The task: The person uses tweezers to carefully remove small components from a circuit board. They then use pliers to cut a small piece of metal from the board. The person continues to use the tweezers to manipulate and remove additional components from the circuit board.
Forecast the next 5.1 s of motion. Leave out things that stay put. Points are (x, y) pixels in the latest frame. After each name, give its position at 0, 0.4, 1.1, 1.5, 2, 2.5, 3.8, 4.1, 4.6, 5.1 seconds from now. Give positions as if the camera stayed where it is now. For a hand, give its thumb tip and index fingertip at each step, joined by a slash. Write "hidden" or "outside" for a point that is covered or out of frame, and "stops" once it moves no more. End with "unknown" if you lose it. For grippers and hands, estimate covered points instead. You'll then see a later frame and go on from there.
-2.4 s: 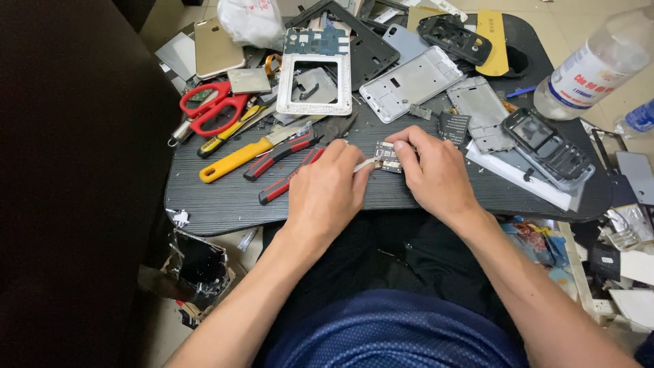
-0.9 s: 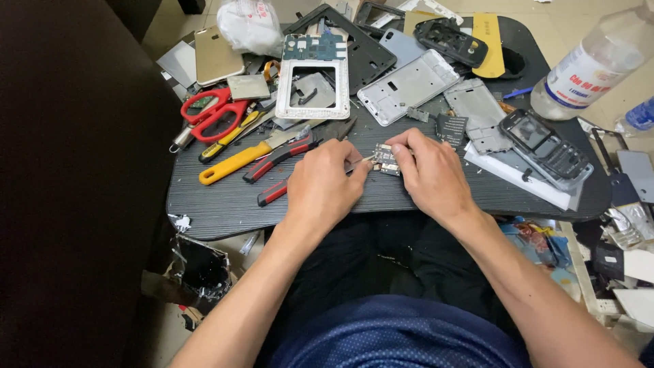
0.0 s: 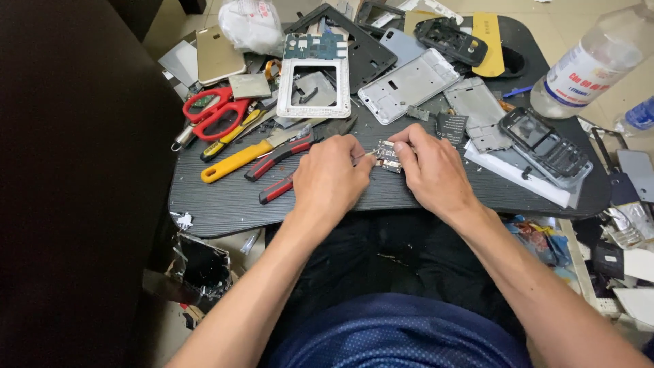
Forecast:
left hand: (367, 161)/(357, 165) (359, 158)/(353, 163) (366, 162)/(355, 165) (371, 162)/(359, 158) (368, 161)/(356, 161) (370, 160)/(357, 159) (366, 161)/(352, 165) (371, 167)/(360, 166) (367, 164)/(352, 166) (356, 148)/(349, 161)
right hand: (401, 144)/(394, 143) (398, 146)/(393, 144) (400, 146)/(395, 144) (400, 146)/(395, 143) (398, 146)/(395, 144) (397, 143)/(395, 141) (392, 146)/(385, 146) (391, 146)/(386, 146) (393, 147)/(390, 147) (387, 159)/(381, 151)

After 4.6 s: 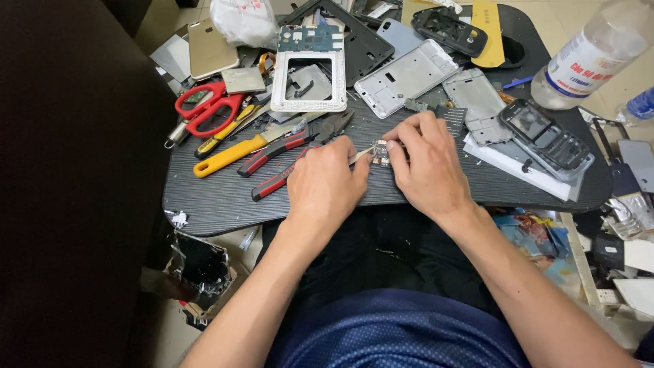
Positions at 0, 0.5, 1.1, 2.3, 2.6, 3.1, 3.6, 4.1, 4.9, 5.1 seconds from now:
small circuit board: (385, 153) (385, 157) (389, 155) (384, 151) (400, 139) (415, 129) (418, 131) (418, 128) (414, 136) (411, 134)
curved metal tweezers: (358, 156) (353, 145) (342, 147) (333, 151) (347, 152) (359, 163) stops
red and black pliers: (301, 147) (301, 147) (301, 147) (301, 147) (301, 147) (312, 141) (309, 143) (337, 147) (350, 141) (351, 141)
left hand: (364, 159)/(350, 162) (352, 144)/(345, 157) (352, 143)/(344, 157) (351, 148)/(337, 151) (349, 166)/(339, 155) (318, 158)/(294, 134) (309, 166)/(285, 149) (328, 170)/(307, 142) (318, 151)/(319, 131) (318, 152)/(320, 134)
right hand: (391, 141)/(387, 142) (384, 154)/(379, 146) (385, 151)/(385, 151) (377, 164)/(391, 139) (394, 154)/(404, 146) (407, 129)/(397, 133) (410, 125)/(403, 147) (410, 128)/(403, 144) (421, 124)/(405, 158) (414, 127)/(402, 158)

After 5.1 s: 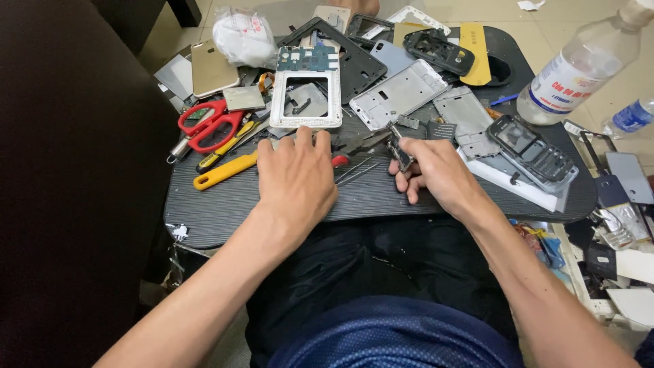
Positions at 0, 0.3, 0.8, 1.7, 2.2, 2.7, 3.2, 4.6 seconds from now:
small circuit board: (400, 147) (398, 151) (398, 154) (403, 153) (396, 156) (388, 159) (393, 157) (391, 163)
red and black pliers: (342, 154) (345, 160) (342, 172) (328, 172) (334, 168) (338, 173) (334, 171) (342, 171)
left hand: (311, 165)/(313, 148) (319, 167)/(317, 153) (319, 183)/(311, 178) (335, 191)/(326, 212) (307, 185)/(306, 166) (318, 186)/(309, 172) (334, 186)/(323, 182) (317, 180)/(315, 163)
right hand: (402, 141)/(391, 170) (398, 141)/(388, 170) (404, 138)/(396, 182) (418, 132)/(403, 165) (403, 138)/(398, 185) (399, 143)/(399, 189) (405, 139)/(401, 183) (399, 150)/(387, 149)

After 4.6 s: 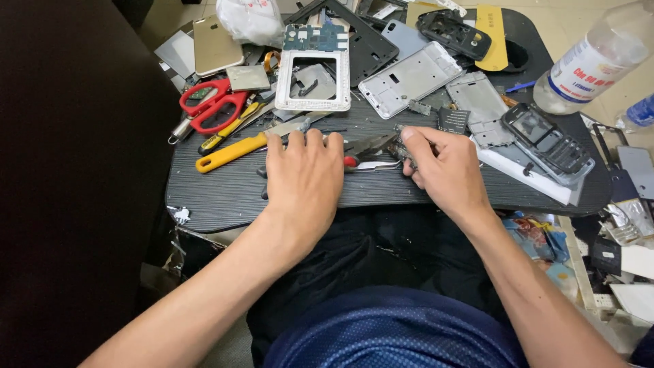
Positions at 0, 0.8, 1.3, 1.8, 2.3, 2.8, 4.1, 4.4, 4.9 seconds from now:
small circuit board: (403, 149) (431, 145) (417, 153) (427, 149) stops
curved metal tweezers: (366, 167) (366, 167) (366, 167) (366, 167) (366, 167) (358, 166) (292, 121) stops
red and black pliers: (350, 156) (327, 143) (315, 129) (316, 132) (315, 136) (308, 144) stops
left hand: (325, 165)/(323, 147) (305, 145)/(305, 127) (286, 148)/(293, 124) (286, 143)/(291, 121) (286, 151)/(290, 125) (351, 179)/(347, 162) (303, 133)/(292, 128) stops
right hand: (411, 137)/(399, 135) (435, 139)/(441, 132) (386, 170)/(394, 154) (367, 177)/(379, 152) (369, 169)/(376, 144) (367, 173)/(374, 145) (341, 191)/(351, 151) (342, 189)/(350, 154) (350, 178)/(352, 144)

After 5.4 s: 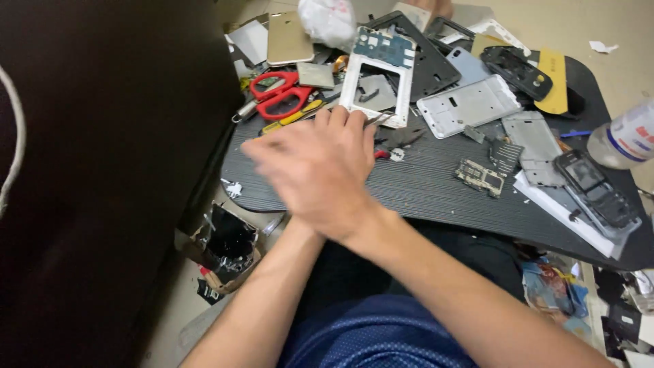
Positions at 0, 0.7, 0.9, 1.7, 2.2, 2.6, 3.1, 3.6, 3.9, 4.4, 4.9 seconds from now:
clump of white scraps: (232, 188) (204, 200) (195, 204) hidden hidden hidden hidden hidden hidden hidden hidden
right hand: (263, 162)/(249, 144) (193, 231)/(213, 220) (195, 223)/(217, 217) (419, 231)/(478, 197) (394, 209)/(444, 167) (385, 256)/(423, 207) (403, 202)/(443, 164) (406, 189)/(437, 148) (403, 205)/(420, 164) (398, 205)/(417, 158) (389, 210)/(412, 167)

